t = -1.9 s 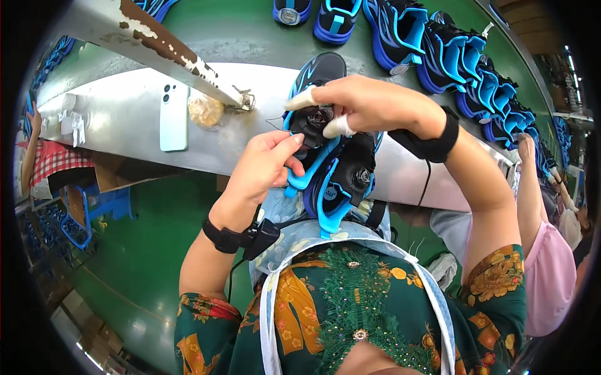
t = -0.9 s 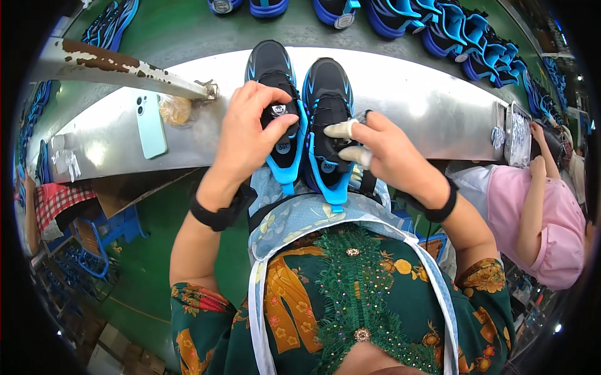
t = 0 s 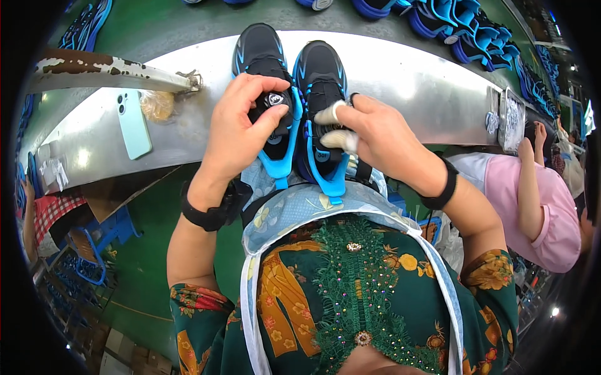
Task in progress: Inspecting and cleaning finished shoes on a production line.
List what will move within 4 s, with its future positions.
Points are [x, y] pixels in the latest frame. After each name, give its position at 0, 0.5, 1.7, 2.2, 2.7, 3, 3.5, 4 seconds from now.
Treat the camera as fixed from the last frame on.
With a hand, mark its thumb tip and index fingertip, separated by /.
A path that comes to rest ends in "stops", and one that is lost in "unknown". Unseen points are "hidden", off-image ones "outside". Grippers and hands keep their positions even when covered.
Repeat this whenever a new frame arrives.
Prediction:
black and blue sneaker: [267, 96] [272, 99] [275, 107] [269, 104] [266, 105] [265, 105] [252, 103] [264, 104]
black and blue sneaker: [322, 111] [328, 115] [326, 123] [329, 131] stops
left hand: [282, 113]/[282, 91] [288, 118]/[285, 97] [288, 131]/[291, 97] [288, 127]/[294, 89] [277, 126]/[284, 90] [272, 130]/[282, 97] [243, 140]/[273, 141] [256, 142]/[276, 147]
right hand: [325, 155]/[325, 119] [333, 153]/[345, 126] [342, 133]/[333, 111] [302, 88]/[276, 65] [300, 94]/[273, 67] [303, 93]/[273, 66] [276, 130]/[257, 107] [294, 125]/[268, 103]

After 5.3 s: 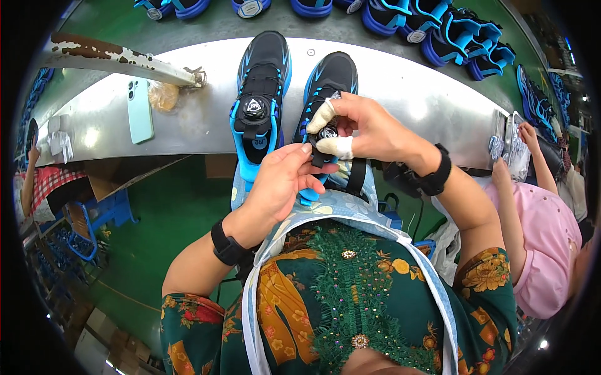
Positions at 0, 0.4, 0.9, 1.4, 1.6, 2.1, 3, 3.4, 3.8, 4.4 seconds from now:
black and blue sneaker: [259, 103] [259, 103] [266, 93] [223, 31] outside outside stops
black and blue sneaker: [327, 117] [330, 101] [329, 112] [267, 75] outside outside outside outside hidden hidden
black and blue sneaker: [251, 7] [251, 7] [251, 7] outside [339, 8] [287, 34] [297, 47] stops
black and blue sneaker: [311, 7] [311, 7] [311, 7] outside [376, 18] [351, 59] [350, 74] [367, 72] [353, 81] [359, 91]
left hand: [307, 145]/[326, 149] [314, 133]/[331, 140] [318, 167]/[300, 111] [220, 92]/[232, 70] [217, 6]/outside [272, 74]/[279, 65] outside [315, 26]/[325, 21] [324, 155]/[327, 153] [339, 123]/[346, 132]
right hand: [327, 147]/[318, 128] [336, 130]/[339, 110] [277, 1]/outside outside [368, 2]/outside [302, 118]/[293, 94] [370, 157]/[358, 136] [405, 108]/[397, 82] [365, 113]/[340, 99] [364, 125]/[355, 100]

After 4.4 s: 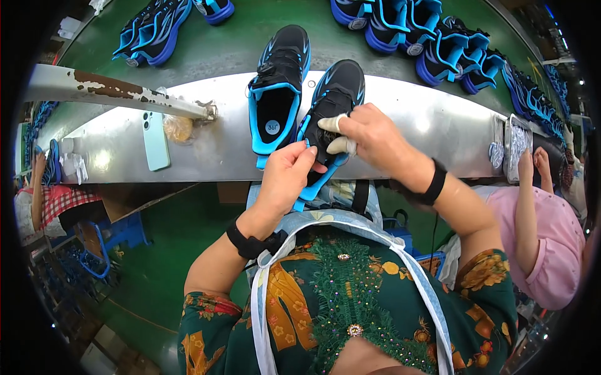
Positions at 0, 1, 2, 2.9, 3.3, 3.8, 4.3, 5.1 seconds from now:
black and blue sneaker: [279, 92] [280, 120] [282, 131] [280, 138] [279, 138] [275, 140] [273, 139] [271, 142]
black and blue sneaker: [331, 122] [327, 144] [338, 133] [335, 139] [334, 138] [330, 140] [327, 139] [339, 143]
left hand: [317, 151]/[325, 159] [269, 137]/[281, 150] [296, 153]/[296, 132] [279, 159]/[291, 133] [277, 159]/[289, 136] [275, 161]/[287, 139] [278, 159]/[284, 133] [281, 162]/[289, 130]
right hand: [339, 151]/[328, 131] [299, 132]/[262, 121] [339, 156]/[341, 132] [333, 161]/[339, 139] [335, 164]/[345, 141] [330, 163]/[338, 138] [322, 161]/[341, 144] [317, 114]/[307, 97]

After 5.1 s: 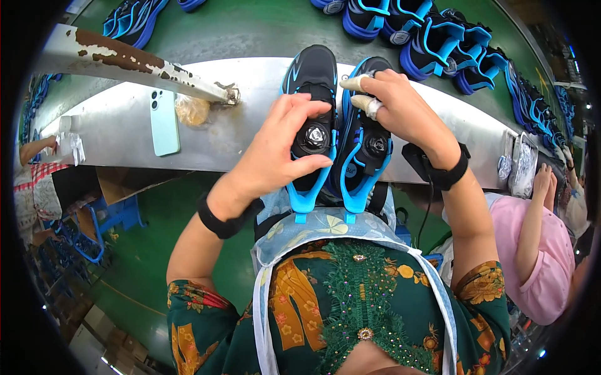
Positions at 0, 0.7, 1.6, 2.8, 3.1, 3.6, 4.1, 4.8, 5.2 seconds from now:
black and blue sneaker: [311, 127] [311, 122] [318, 123] [318, 123] [326, 105] [329, 93] [311, 91] outside outside
black and blue sneaker: [366, 136] [366, 136] [366, 136] [366, 136] [366, 136] [366, 136] [366, 136] [325, 6] outside
black and blue sneaker with white strip: [329, 6] [329, 6] [329, 6] [329, 6] [329, 6] [329, 6] outside [403, 41] [344, 74]
black and blue sneaker: [364, 18] [364, 18] [364, 18] [364, 18] [364, 18] [364, 18] outside [454, 89] [384, 112]
black and blue sneaker: [402, 20] [402, 20] [402, 20] [402, 20] outside outside [440, 2] stops
black and blue sneaker: [429, 49] [429, 49] [429, 49] [429, 49] [416, 19] [420, 37] [467, 40] stops
black and blue sneaker: [464, 47] [464, 47] [464, 47] [464, 47] [464, 47] [464, 28] [496, 46] stops
black and blue sneaker: [481, 71] [481, 71] [481, 71] [481, 71] [481, 71] [486, 54] [506, 80] stops
left hand: [318, 149]/[329, 115] [321, 152]/[329, 113] [296, 155]/[300, 138] [331, 197]/[311, 154] [342, 175]/[352, 131] [364, 181]/[345, 138] [322, 188]/[319, 132] [290, 4]/[282, 2] [313, 44]/[315, 37]
right hand: [357, 102]/[347, 83] [345, 112]/[337, 85] [356, 106]/[347, 87] [365, 103]/[360, 77] [377, 35]/[369, 7] [389, 26]/[401, 10] outside [427, 87]/[434, 73] [344, 174]/[348, 137]

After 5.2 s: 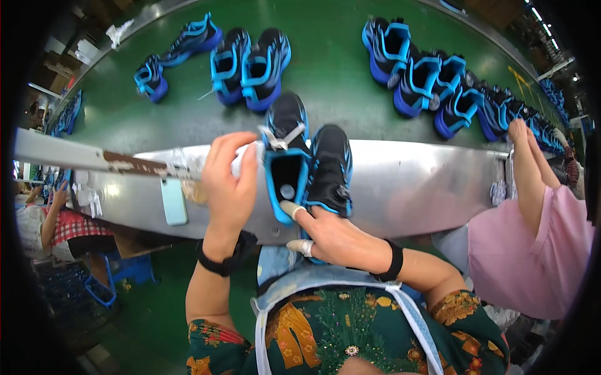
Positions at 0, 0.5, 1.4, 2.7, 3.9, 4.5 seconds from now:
black and blue sneaker with white strip: [286, 159] [285, 169] [285, 169] [290, 193] [302, 213] [300, 215]
black and blue sneaker: [329, 183] [321, 199] [331, 210] [333, 232] [349, 219] [348, 220]
left hand: [249, 148]/[251, 141] [321, 258]/[322, 259] [328, 233]/[334, 239] [281, 206]/[293, 216] [302, 233]/[309, 211] [303, 238]/[311, 211]
right hand: [296, 242]/[298, 211] [337, 212]/[301, 189] [343, 236]/[320, 211] [314, 197]/[271, 189] [350, 239]/[350, 218] [347, 238]/[354, 221]

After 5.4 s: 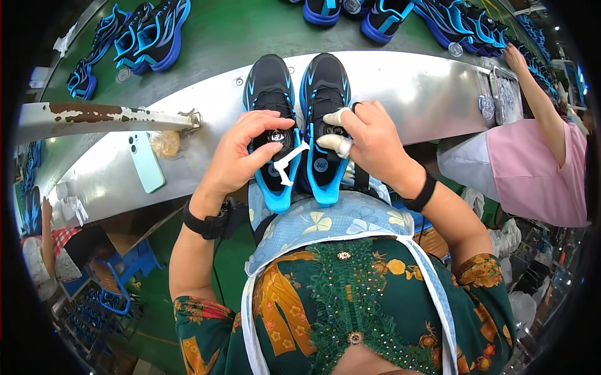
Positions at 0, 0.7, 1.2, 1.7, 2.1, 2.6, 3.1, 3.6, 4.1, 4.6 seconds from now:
left hand: [277, 150]/[287, 125] [273, 149]/[284, 126] [330, 178]/[333, 175] [319, 146]/[334, 152] [324, 150]/[340, 153] [326, 150]/[339, 161] [266, 153]/[258, 127] [283, 149]/[284, 118] [287, 153]/[289, 114] [289, 149]/[270, 130]
right hand: [328, 147]/[334, 126] [331, 146]/[334, 119] [337, 169]/[348, 112] [356, 148]/[347, 115] [339, 147]/[332, 127] [349, 146]/[333, 132] [343, 102]/[338, 87] [285, 103]/[273, 79] [286, 103]/[275, 79] [284, 103]/[267, 78]

